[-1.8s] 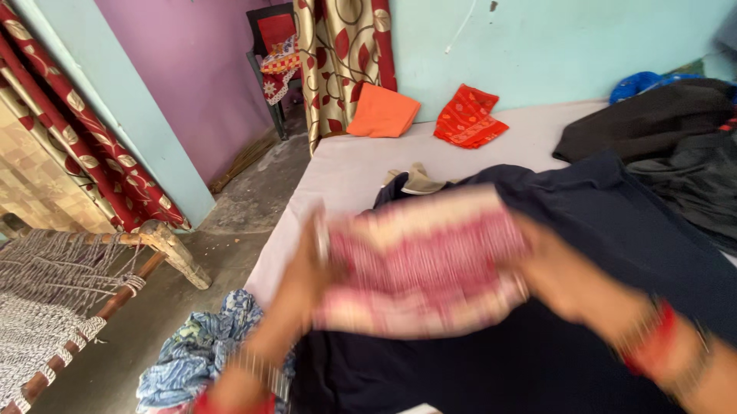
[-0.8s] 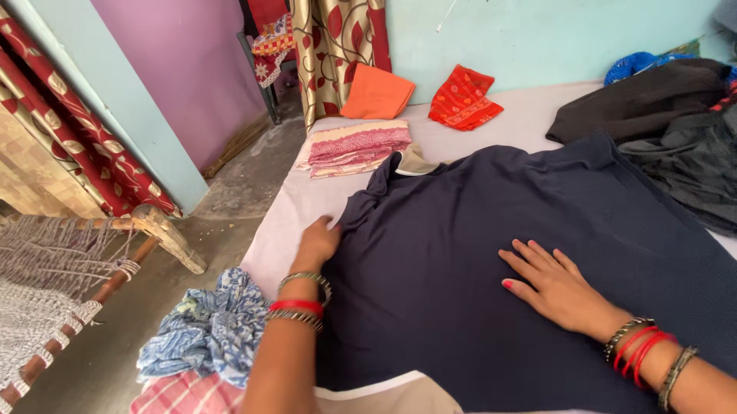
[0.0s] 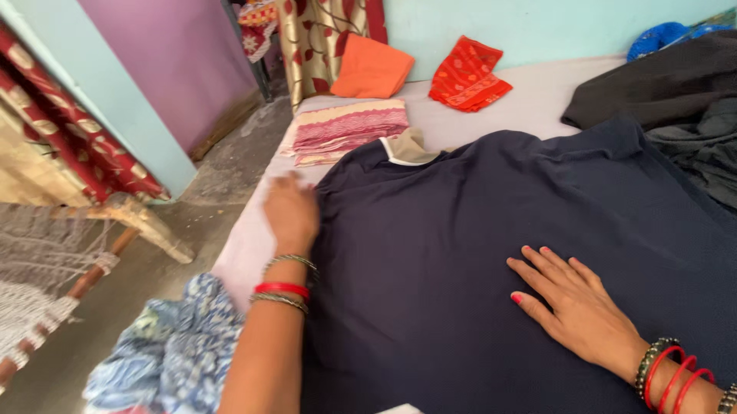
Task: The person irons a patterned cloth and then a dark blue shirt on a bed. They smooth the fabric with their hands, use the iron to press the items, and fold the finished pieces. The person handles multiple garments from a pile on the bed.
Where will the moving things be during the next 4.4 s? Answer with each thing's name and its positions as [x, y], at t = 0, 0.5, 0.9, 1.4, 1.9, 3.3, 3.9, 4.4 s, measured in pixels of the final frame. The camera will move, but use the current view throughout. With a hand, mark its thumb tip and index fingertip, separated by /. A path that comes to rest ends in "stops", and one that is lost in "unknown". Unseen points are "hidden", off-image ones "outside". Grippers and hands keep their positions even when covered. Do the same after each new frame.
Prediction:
navy T-shirt with beige sleeves: [501, 276] [536, 295] [536, 295] [536, 295] [536, 295] [536, 295] [536, 295] [531, 309]
bundle of blue patterned and pink plaid cloths: [167, 362] [167, 362] [192, 397] [172, 383] [36, 396] outside hidden hidden
left hand: [308, 189]/[297, 182] [243, 275]/[217, 254] outside/[157, 354] [201, 358]/[156, 343] [50, 380]/outside [504, 383]/[509, 315] outside outside
right hand: [519, 300]/[512, 260] [522, 288]/[519, 255] [521, 289]/[519, 255] outside/[343, 365] outside/[368, 366] outside outside/[593, 408] outside

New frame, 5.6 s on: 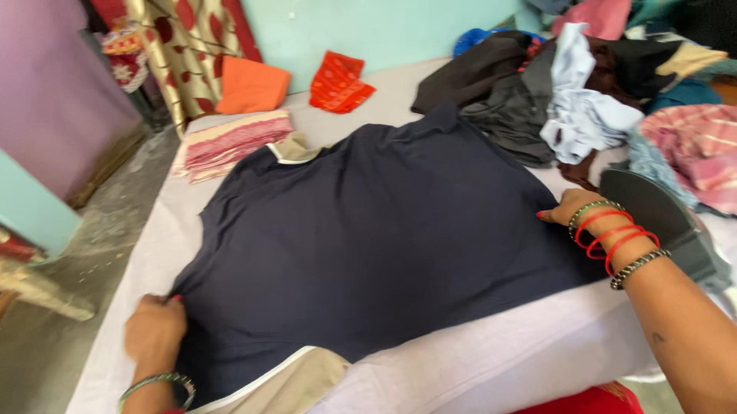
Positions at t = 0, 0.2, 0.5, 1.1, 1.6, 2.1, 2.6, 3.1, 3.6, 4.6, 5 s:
left hand: [177, 299]/[160, 303] [167, 303]/[146, 303] [335, 337]/[337, 311] [387, 311]/[384, 304] [374, 309]/[380, 292] [392, 348]/[401, 333] [415, 270]/[405, 243] [396, 256]/[389, 233] [365, 259]/[356, 237] [369, 215]/[358, 197] [369, 215]/[360, 199]
right hand: [539, 217]/[570, 208] [561, 221]/[577, 211] [545, 248]/[546, 228] [588, 255]/[570, 236] [587, 190]/[579, 191] [582, 253]/[575, 251] [454, 252]/[453, 220] [495, 218]/[499, 193] [519, 186]/[532, 183] [500, 144]/[508, 144] [484, 161]/[498, 158]

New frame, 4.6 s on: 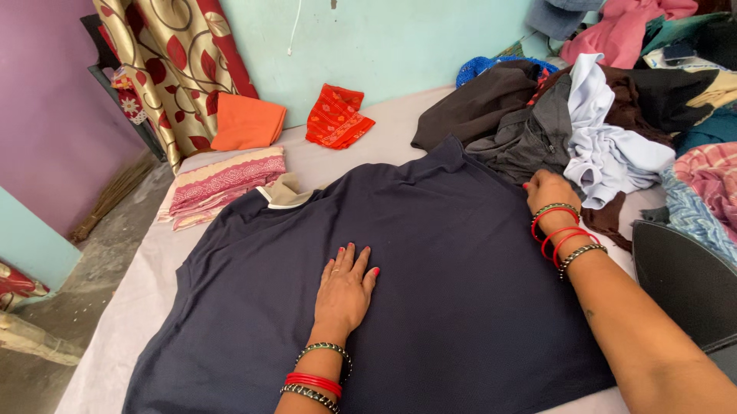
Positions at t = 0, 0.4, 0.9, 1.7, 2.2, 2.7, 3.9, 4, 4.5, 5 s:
navy T-shirt with beige sleeves: [386, 287] [388, 289] [390, 293] [377, 288] [372, 294] stops
white and grey electric iron: [691, 287] [691, 287] [691, 287] [691, 287] [691, 287] [691, 287] [691, 287] [691, 287] [698, 289] outside
left hand: [376, 269]/[365, 247] [376, 269]/[366, 249] [307, 278]/[293, 255] [181, 280]/[171, 287] [282, 296]/[275, 277] [311, 283]/[302, 259] outside/[440, 396] outside/[465, 408] outside outside/[614, 349]
right hand: [523, 184]/[532, 184] [506, 202]/[521, 199] [516, 195]/[530, 195] [532, 187]/[548, 185] [471, 217]/[478, 211] [419, 245]/[415, 222] [564, 317]/[588, 280] [579, 335]/[595, 300] outside outside

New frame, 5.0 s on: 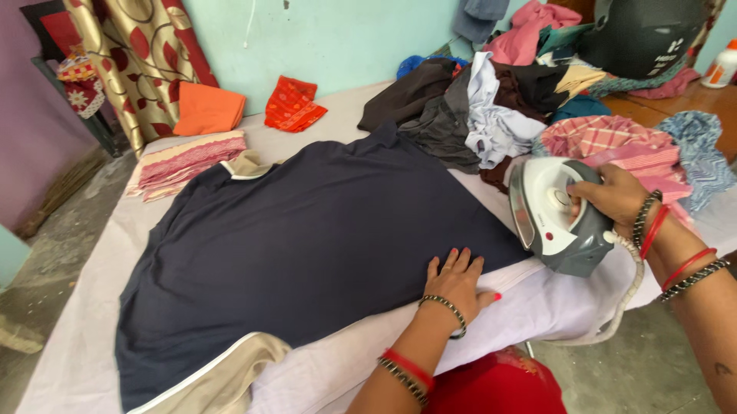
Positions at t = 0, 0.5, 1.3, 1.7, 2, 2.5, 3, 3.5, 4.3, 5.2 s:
white and grey electric iron: [558, 215] [501, 215] [373, 261] [294, 285] [264, 293] [217, 300] [184, 310] [215, 291] [228, 261] [230, 246]
left hand: [495, 296]/[478, 258] [520, 354]/[531, 323] [247, 383]/[251, 326] [176, 399]/[182, 383] [135, 388]/[121, 400] [129, 398]/[106, 386] [109, 404]/[91, 390] [120, 406]/[115, 388] [151, 279]/[137, 278] [193, 285]/[181, 274]
right hand: [573, 192]/[574, 191] [497, 191]/[498, 176] [361, 251]/[349, 239] [276, 280]/[264, 268] [242, 289]/[228, 276] [195, 297]/[179, 282] [159, 306]/[140, 293] [192, 286]/[177, 270] [208, 255]/[191, 243] [210, 234]/[201, 219]

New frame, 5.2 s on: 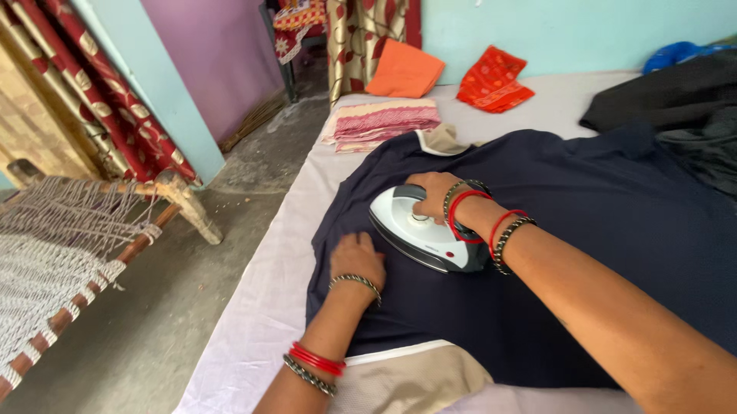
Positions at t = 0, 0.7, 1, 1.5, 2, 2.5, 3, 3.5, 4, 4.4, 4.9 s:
white and grey electric iron: [425, 228] [647, 244] [656, 262] [714, 377] [732, 292] outside outside [675, 360] [640, 279] outside outside
left hand: [376, 253]/[364, 237] [405, 262]/[392, 237] [495, 288]/[485, 254] [485, 284]/[477, 256] [593, 317]/[573, 277] [592, 318]/[570, 278] [578, 366]/[560, 315] [520, 379]/[501, 333] [518, 387]/[500, 340] outside outside
right hand: [417, 211]/[406, 191] [645, 219]/[641, 195] [656, 240]/[635, 215] [707, 360]/[649, 317] outside/[726, 235] outside outside [677, 345]/[627, 303] [645, 257]/[629, 226] outside outside

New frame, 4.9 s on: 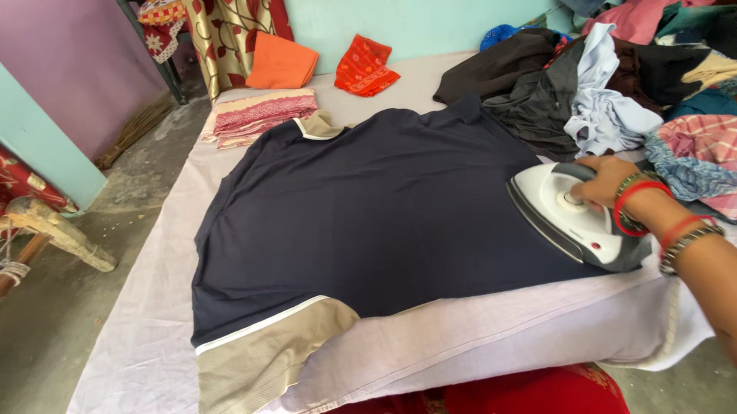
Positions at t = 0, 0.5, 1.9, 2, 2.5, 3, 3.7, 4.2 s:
white and grey electric iron: [572, 215] [468, 228] [496, 269] [515, 267] [582, 230] [573, 217] [554, 260] [484, 265]
left hand: [488, 408]/[513, 398] [460, 316]/[449, 277] [401, 276]/[401, 269] [418, 282]/[414, 268] [436, 296]/[427, 270] [434, 278]/[426, 271] [446, 296]/[433, 257] [386, 304]/[372, 261]
right hand: [573, 194]/[572, 174] [468, 214]/[449, 195] [496, 257]/[463, 237] [515, 253]/[488, 229] [586, 209]/[582, 183] [577, 198]/[576, 169] [553, 248]/[533, 228] [481, 258]/[455, 239]

